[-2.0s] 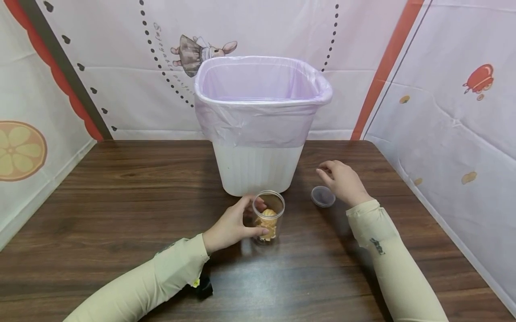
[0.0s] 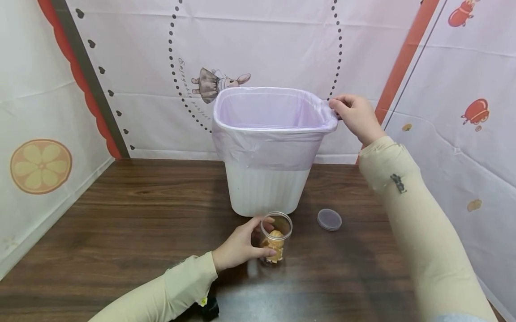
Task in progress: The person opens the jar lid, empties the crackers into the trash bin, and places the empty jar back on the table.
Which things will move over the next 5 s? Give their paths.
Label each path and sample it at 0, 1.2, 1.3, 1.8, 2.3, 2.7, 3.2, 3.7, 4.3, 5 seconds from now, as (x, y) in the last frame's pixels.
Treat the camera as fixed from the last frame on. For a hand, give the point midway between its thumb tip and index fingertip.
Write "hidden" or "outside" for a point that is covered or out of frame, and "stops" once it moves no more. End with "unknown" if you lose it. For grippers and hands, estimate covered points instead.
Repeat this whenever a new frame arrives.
clear plastic jar: (276, 238) (276, 238) (275, 239) (276, 239) (275, 240) (268, 231) (260, 220) (255, 215) (237, 197) (224, 184)
bunch of yellow crackers: (275, 246) (275, 246) (275, 246) (275, 246) (273, 249) (265, 239) (258, 231) (252, 225) (235, 208) (222, 196)
left hand: (273, 237) (272, 238) (272, 238) (272, 239) (272, 240) (267, 229) (259, 218) (253, 211) (236, 192) (217, 179)
right hand: (327, 101) (318, 107) stops

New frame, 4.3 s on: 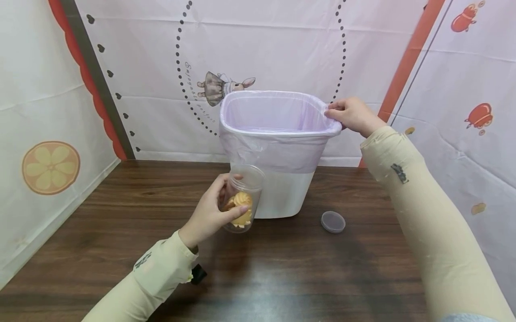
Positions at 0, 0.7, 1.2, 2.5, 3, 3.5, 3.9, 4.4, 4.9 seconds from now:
clear plastic jar: (243, 199) (231, 185) (216, 174) (201, 145) (196, 132) (201, 119) (204, 109) (206, 104) (208, 99)
bunch of yellow crackers: (240, 209) (228, 197) (215, 186) (199, 158) (193, 145) (196, 132) (198, 123) (197, 118) (196, 109)
left hand: (242, 193) (224, 181) (209, 169) (194, 134) (192, 119) (200, 107) (203, 101) (205, 97) (208, 96)

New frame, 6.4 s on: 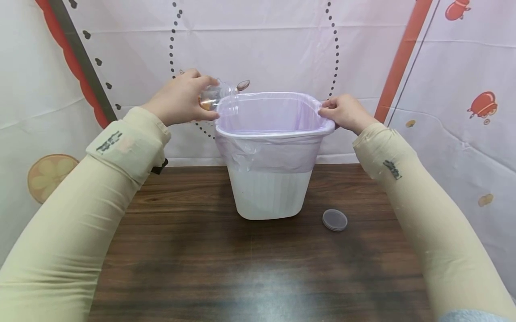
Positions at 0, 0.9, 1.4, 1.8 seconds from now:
clear plastic jar: (213, 99) (220, 101) (223, 103) (229, 106)
left hand: (216, 99) (221, 103) (223, 104) (227, 106)

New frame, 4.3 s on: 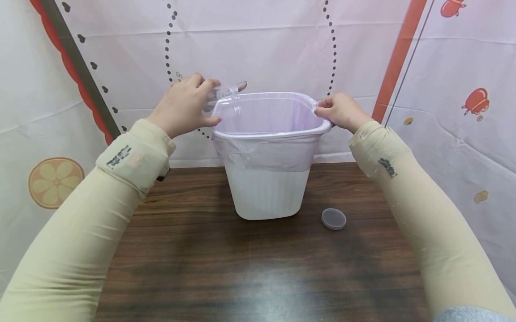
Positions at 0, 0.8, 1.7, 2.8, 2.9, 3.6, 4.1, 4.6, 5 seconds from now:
clear plastic jar: (218, 101) (207, 100) (197, 111) (194, 129) (195, 132) (195, 138) (197, 142) (203, 153) (205, 166)
left hand: (215, 102) (204, 99) (192, 106) (191, 122) (191, 125) (191, 132) (193, 137) (197, 147) (199, 161)
right hand: (313, 110) (315, 111) (315, 112) (315, 111) (315, 111) (331, 105) (333, 132) (329, 155) (323, 169)

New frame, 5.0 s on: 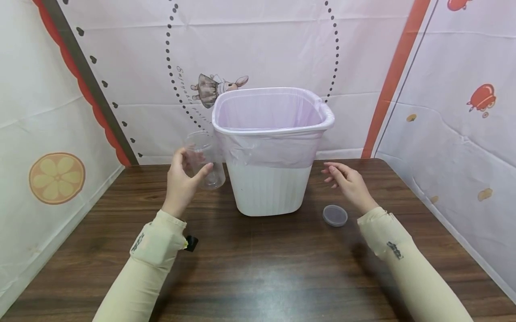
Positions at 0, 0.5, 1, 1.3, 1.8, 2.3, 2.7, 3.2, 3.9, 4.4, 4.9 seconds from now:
clear plastic jar: (206, 161) (212, 175) (227, 186) (253, 206) (268, 219) (270, 227) (271, 229) (272, 230) (273, 234) stops
left hand: (199, 156) (205, 170) (225, 183) (249, 204) (265, 218) (268, 227) (268, 229) (269, 230) (271, 232) stops
right hand: (324, 166) (325, 173) (329, 175) (331, 176) (333, 177) (331, 177) (331, 177) (330, 178) (329, 179) stops

